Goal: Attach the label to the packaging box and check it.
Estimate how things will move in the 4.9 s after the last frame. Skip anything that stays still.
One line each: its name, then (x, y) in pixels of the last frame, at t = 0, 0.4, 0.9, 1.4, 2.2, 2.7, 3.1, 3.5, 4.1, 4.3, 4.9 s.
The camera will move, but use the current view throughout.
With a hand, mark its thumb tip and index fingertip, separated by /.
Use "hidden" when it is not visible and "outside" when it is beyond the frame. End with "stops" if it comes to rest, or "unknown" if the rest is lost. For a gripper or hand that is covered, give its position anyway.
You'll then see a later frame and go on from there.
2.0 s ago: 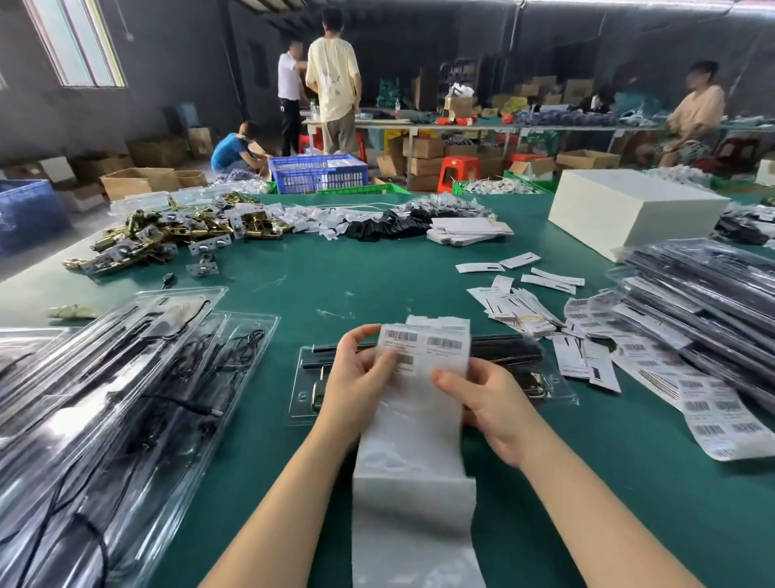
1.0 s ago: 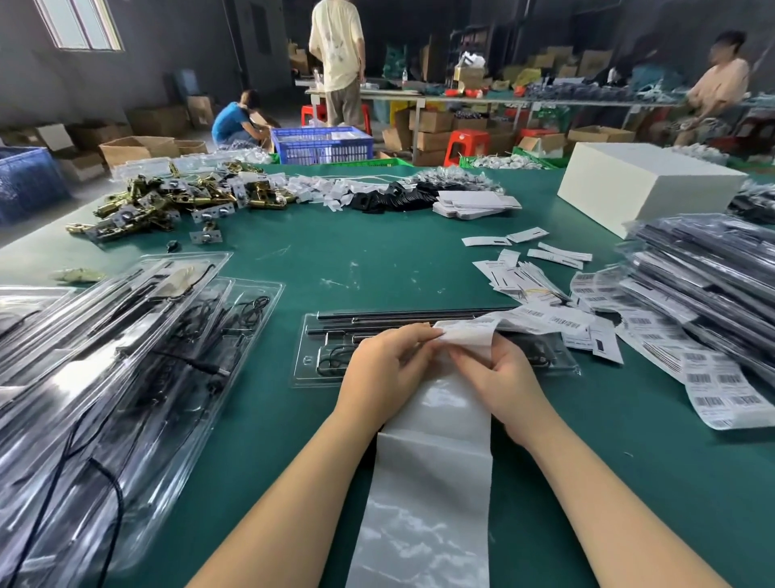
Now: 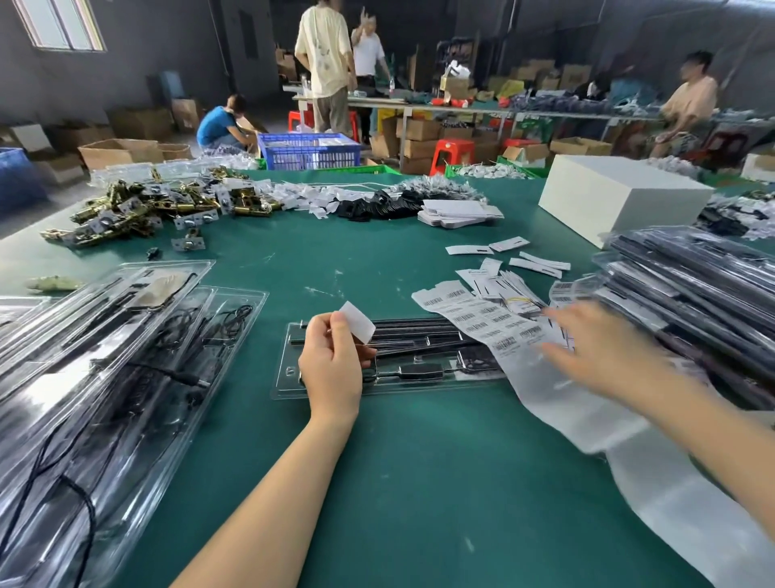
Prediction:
long white barcode label strip: (575, 406) (607, 404) (598, 399) (603, 392) (592, 394) stops
small white barcode sticker: (357, 321) (363, 324) (367, 326) (368, 326) (387, 324) (397, 322) (397, 326) (358, 337) (352, 340) (348, 347) (342, 364)
left hand: (333, 316)/(349, 329) (339, 318)/(356, 330) (343, 319)/(360, 332) (344, 320)/(361, 333) (376, 319)/(370, 325) (408, 330)/(380, 287) (311, 339)/(320, 324) (339, 326)/(336, 339) (331, 335)/(330, 344) (326, 338)/(323, 350) (326, 357)/(316, 368)
right hand: (542, 342)/(546, 314) (519, 366)/(524, 336) (554, 342)/(527, 312) (544, 354)/(530, 324) (388, 309)/(391, 328) (412, 319)/(410, 333) (414, 319)/(411, 330) (373, 325)/(372, 342) (371, 329)/(370, 346) (369, 332)/(367, 352) (354, 350)/(362, 362)

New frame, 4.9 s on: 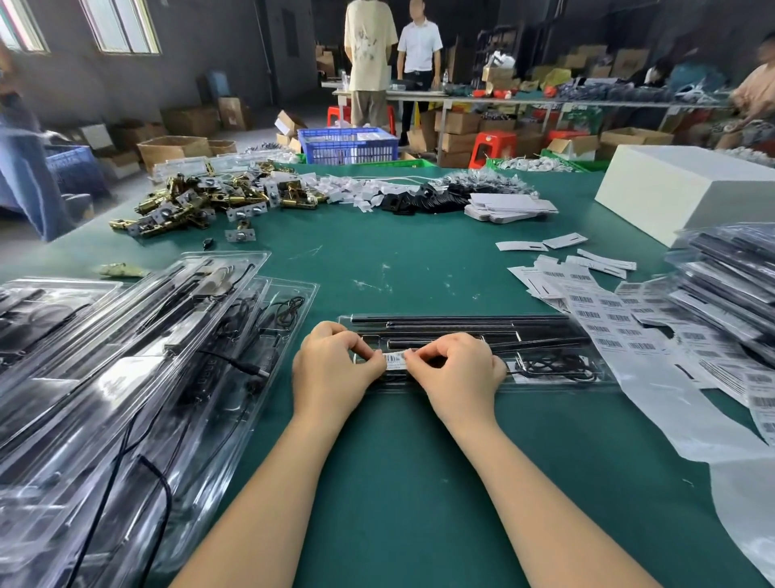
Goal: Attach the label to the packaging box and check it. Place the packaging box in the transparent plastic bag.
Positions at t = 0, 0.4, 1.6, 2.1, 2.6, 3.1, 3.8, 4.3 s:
small white barcode sticker: (395, 360) (390, 360) hidden (366, 321) hidden hidden hidden hidden
clear blister pack with black rods and white card: (469, 352) (469, 352) (448, 355) (474, 333) (466, 234) (386, 321) (470, 269) hidden
left hand: (379, 353)/(369, 363) (367, 341)/(367, 335) (365, 343)/(371, 332) (356, 322)/(351, 302) (370, 310)/(378, 300) (379, 333)/(392, 333) (394, 326)/(409, 324) unknown
right hand: (407, 347)/(416, 360) (407, 352)/(398, 337) (550, 341)/(567, 342) (583, 312)/(579, 306) (516, 300)/(536, 261) (440, 363)/(464, 297) (576, 293)/(566, 281) unknown

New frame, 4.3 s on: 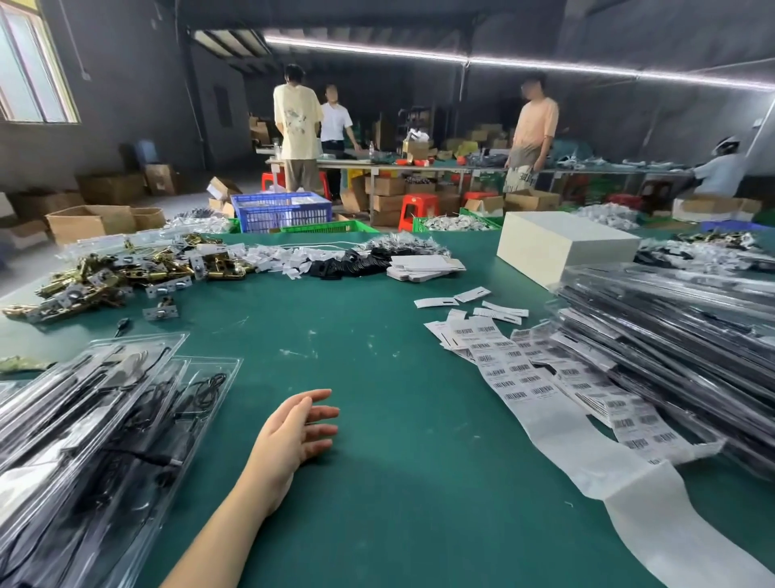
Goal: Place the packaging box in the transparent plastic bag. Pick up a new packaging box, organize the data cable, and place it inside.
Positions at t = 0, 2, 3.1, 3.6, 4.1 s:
clear blister pack with black rods: (73, 418) hidden (240, 183) (351, 345) (320, 366)
black USB cable: hidden hidden (349, 367) (452, 445) (453, 459)

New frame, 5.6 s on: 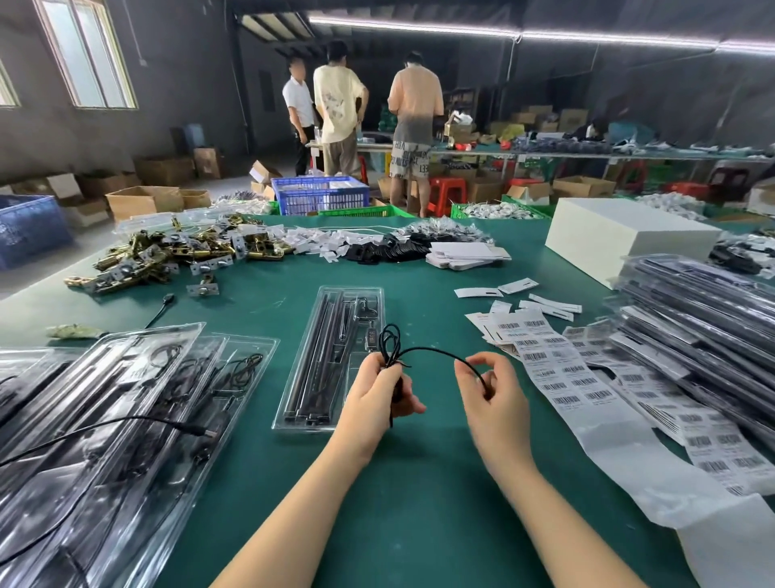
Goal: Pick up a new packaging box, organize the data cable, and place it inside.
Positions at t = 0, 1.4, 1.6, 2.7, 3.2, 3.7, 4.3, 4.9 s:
clear blister pack with black rods: (333, 355) (333, 355) (333, 355) (333, 355) (333, 355) (333, 355) (337, 357) (390, 364)
black USB cable: (395, 354) (409, 377) (407, 377) (384, 374) (427, 391) (437, 401) (454, 392) (484, 392)
left hand: (399, 368)/(401, 376) (418, 378)/(420, 368) (413, 379)/(420, 367) (388, 361)/(402, 363) (425, 388)/(442, 382) (430, 402)/(450, 402) (375, 380)/(366, 350) (447, 415)/(443, 400)
right hand: (455, 365)/(463, 368) (438, 395)/(445, 349) (434, 402)/(437, 352) (432, 404)/(443, 389) (432, 397)/(438, 388) (431, 394)/(434, 377) (456, 382)/(443, 387) (492, 373)/(478, 383)

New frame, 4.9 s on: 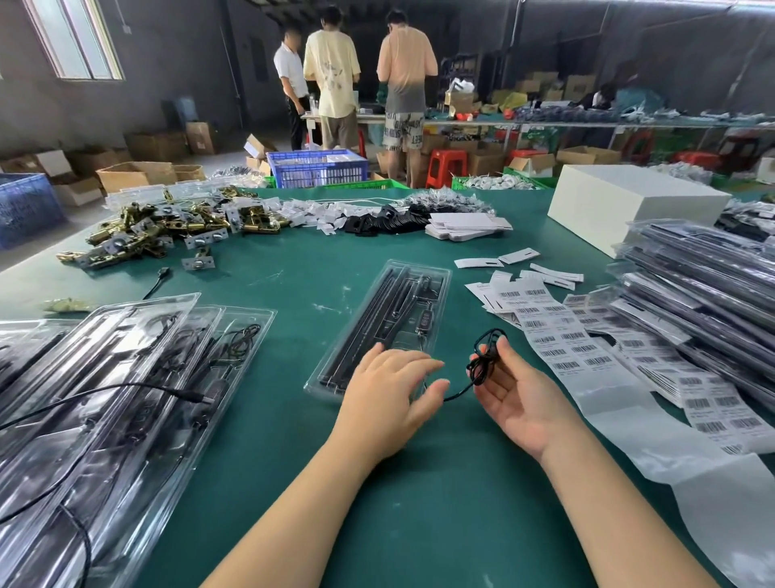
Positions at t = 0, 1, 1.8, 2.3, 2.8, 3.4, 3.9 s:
black USB cable: (483, 359) (434, 385) (435, 373) (424, 363) (426, 348) (437, 359) (458, 358)
left hand: (445, 379)/(442, 366) (432, 380)/(432, 368) (415, 377)/(429, 336) (416, 359)/(424, 356) (420, 347)/(429, 364) (425, 353)/(431, 355) (412, 406)/(400, 342)
right hand: (491, 338)/(477, 349) (438, 366)/(425, 381) (445, 356)/(447, 355) (435, 382)/(429, 358) (427, 365)/(426, 353) (428, 368)/(423, 366) (449, 359)/(446, 373)

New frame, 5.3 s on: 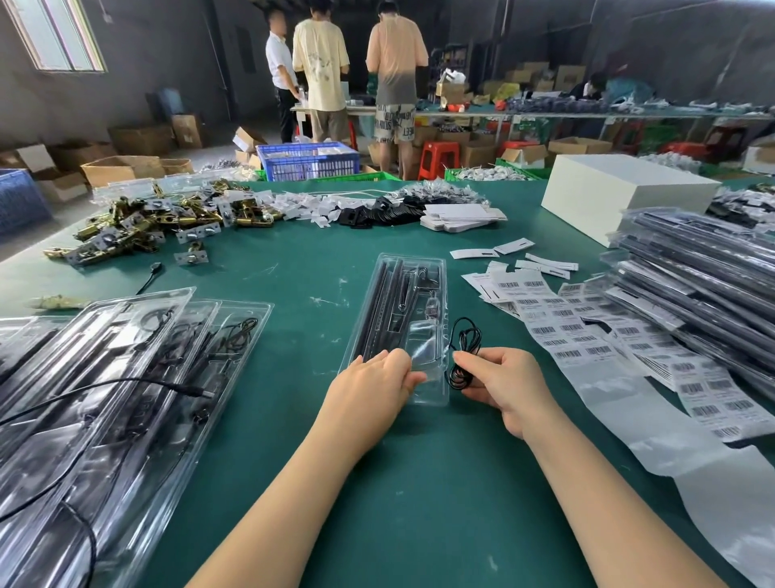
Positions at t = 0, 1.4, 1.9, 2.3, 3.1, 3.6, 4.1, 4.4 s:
black USB cable: (463, 354) (488, 330) (487, 329) (490, 329) (488, 331) (485, 338) (480, 345) (462, 350)
left hand: (420, 372)/(394, 377) (468, 350)/(464, 345) (467, 346)/(460, 353) (464, 346)/(462, 323) (465, 356)/(479, 332) (463, 358)/(476, 333) (429, 401)/(427, 366) (419, 382)/(411, 363)
right hand: (451, 354)/(456, 361) (480, 339)/(477, 345) (480, 336)/(478, 343) (483, 332)/(480, 342) (476, 334)/(469, 345) (476, 336)/(471, 354) (472, 341)/(470, 360) (453, 346)/(457, 361)

